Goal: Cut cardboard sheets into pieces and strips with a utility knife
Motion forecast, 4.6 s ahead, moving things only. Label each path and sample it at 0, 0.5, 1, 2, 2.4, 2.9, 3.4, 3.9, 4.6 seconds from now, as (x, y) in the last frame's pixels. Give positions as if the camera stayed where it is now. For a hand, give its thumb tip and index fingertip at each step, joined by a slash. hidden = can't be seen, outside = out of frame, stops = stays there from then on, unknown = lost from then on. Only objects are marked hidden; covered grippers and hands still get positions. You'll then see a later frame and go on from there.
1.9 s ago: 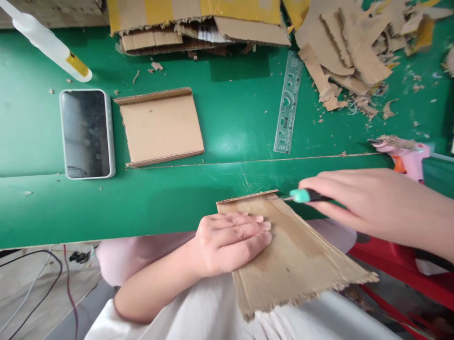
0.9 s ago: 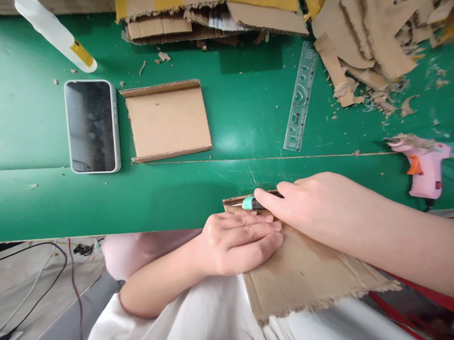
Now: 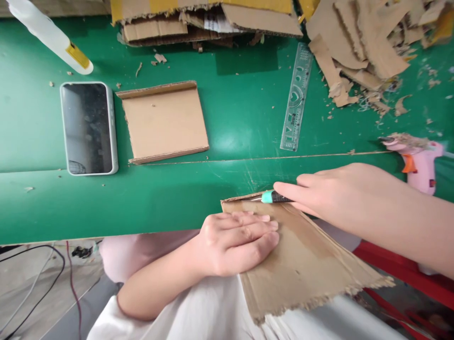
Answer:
black and teal utility knife: (272, 196) hidden hidden (255, 202) (252, 202) (255, 200) (309, 187) (326, 180) (382, 140)
flat brown cardboard sheet: (294, 258) (294, 255) (295, 256) (294, 260) (293, 260) (293, 259) (288, 254) (298, 258) (339, 95)
left hand: (271, 246)/(274, 241) (271, 244)/(275, 240) (273, 247)/(275, 241) (273, 243)/(275, 241) (271, 243)/(275, 241) (270, 244)/(276, 242) (266, 245)/(277, 240) (273, 265)/(289, 245) (289, 113)/(309, 92)

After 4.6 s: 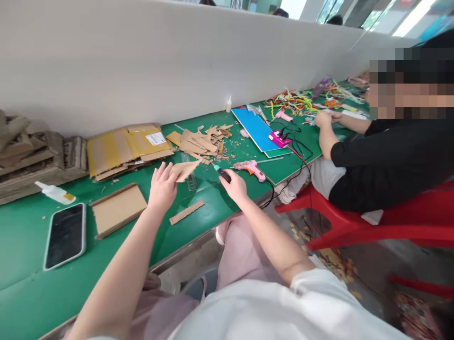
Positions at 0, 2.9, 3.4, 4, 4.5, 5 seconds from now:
flat brown cardboard sheet: (184, 170) (179, 183) stops
narrow cardboard strip: (187, 212) (73, 266) (69, 269) (36, 287) (88, 258) (19, 239)
left hand: (173, 181)/(180, 171) (67, 275)/(77, 256) (64, 278)/(75, 256) (39, 285)/(48, 262) (81, 266)/(80, 245) (22, 254)/(39, 228)

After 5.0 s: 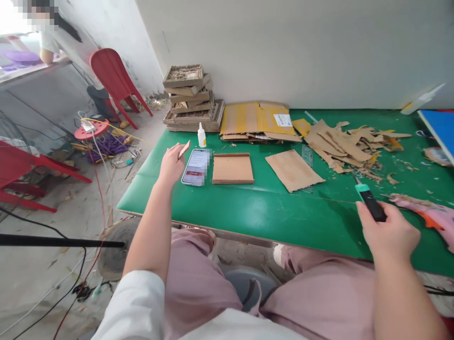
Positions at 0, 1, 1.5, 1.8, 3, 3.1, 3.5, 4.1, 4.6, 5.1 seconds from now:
narrow cardboard strip: (184, 149) (197, 161) (191, 160) (168, 153) (167, 149) stops
left hand: (180, 160)/(190, 149) (191, 170)/(199, 160) (190, 171)/(200, 159) (178, 164)/(183, 153) (179, 162)/(178, 152) stops

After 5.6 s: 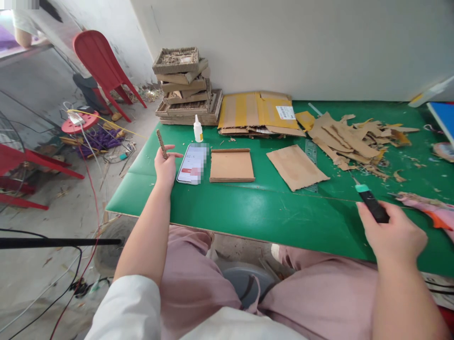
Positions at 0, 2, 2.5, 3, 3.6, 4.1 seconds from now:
black and teal utility knife: (370, 200) (337, 164) (329, 159) (322, 162) (311, 167) (299, 168)
narrow cardboard strip: (162, 144) (191, 132) (289, 162) (257, 151) (260, 156) (266, 159)
left hand: (173, 157)/(173, 148) (194, 141)/(212, 127) (287, 168)/(272, 176) (257, 156)/(258, 152) (258, 153)/(262, 157) (282, 167)/(279, 166)
right hand: (359, 205)/(372, 202) (316, 173)/(319, 171) (322, 161)/(313, 167) (319, 162)/(309, 168) (308, 170)/(297, 174) (293, 176)/(289, 178)

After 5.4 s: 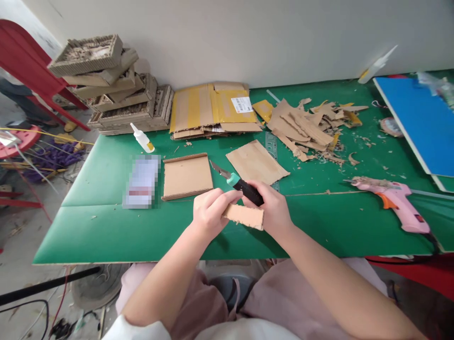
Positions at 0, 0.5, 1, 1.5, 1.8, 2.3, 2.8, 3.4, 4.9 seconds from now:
narrow cardboard strip: (243, 215) (246, 217) (247, 215) (244, 221) (248, 222) (250, 211) (249, 221) (251, 210) (241, 207)

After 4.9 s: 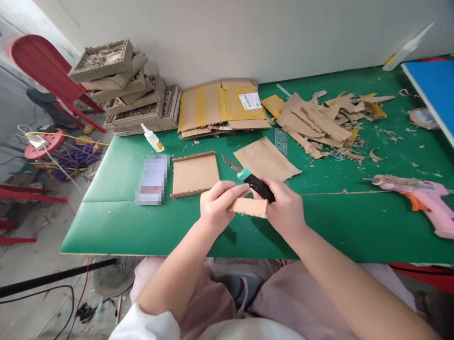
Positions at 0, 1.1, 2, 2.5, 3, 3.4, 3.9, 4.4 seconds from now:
black and teal utility knife: (252, 180) (250, 182) (295, 163) (288, 164) (275, 169) (276, 167) (272, 167) (270, 169)
narrow cardboard strip: (248, 206) (238, 198) (235, 171) (243, 175) (250, 193) (252, 194) (251, 189) (251, 187)
left hand: (244, 193)/(247, 188) (236, 192)/(238, 194) (232, 173)/(243, 184) (246, 184)/(243, 178) (258, 195)/(254, 199) (258, 196)/(255, 196) (257, 193)/(247, 187) (255, 192)/(248, 187)
right hand: (256, 189)/(256, 182) (257, 188)/(256, 181) (271, 180)/(274, 169) (266, 181)/(270, 174) (255, 188)/(262, 180) (257, 185)/(262, 179) (255, 186)/(270, 171) (253, 188)/(267, 171)

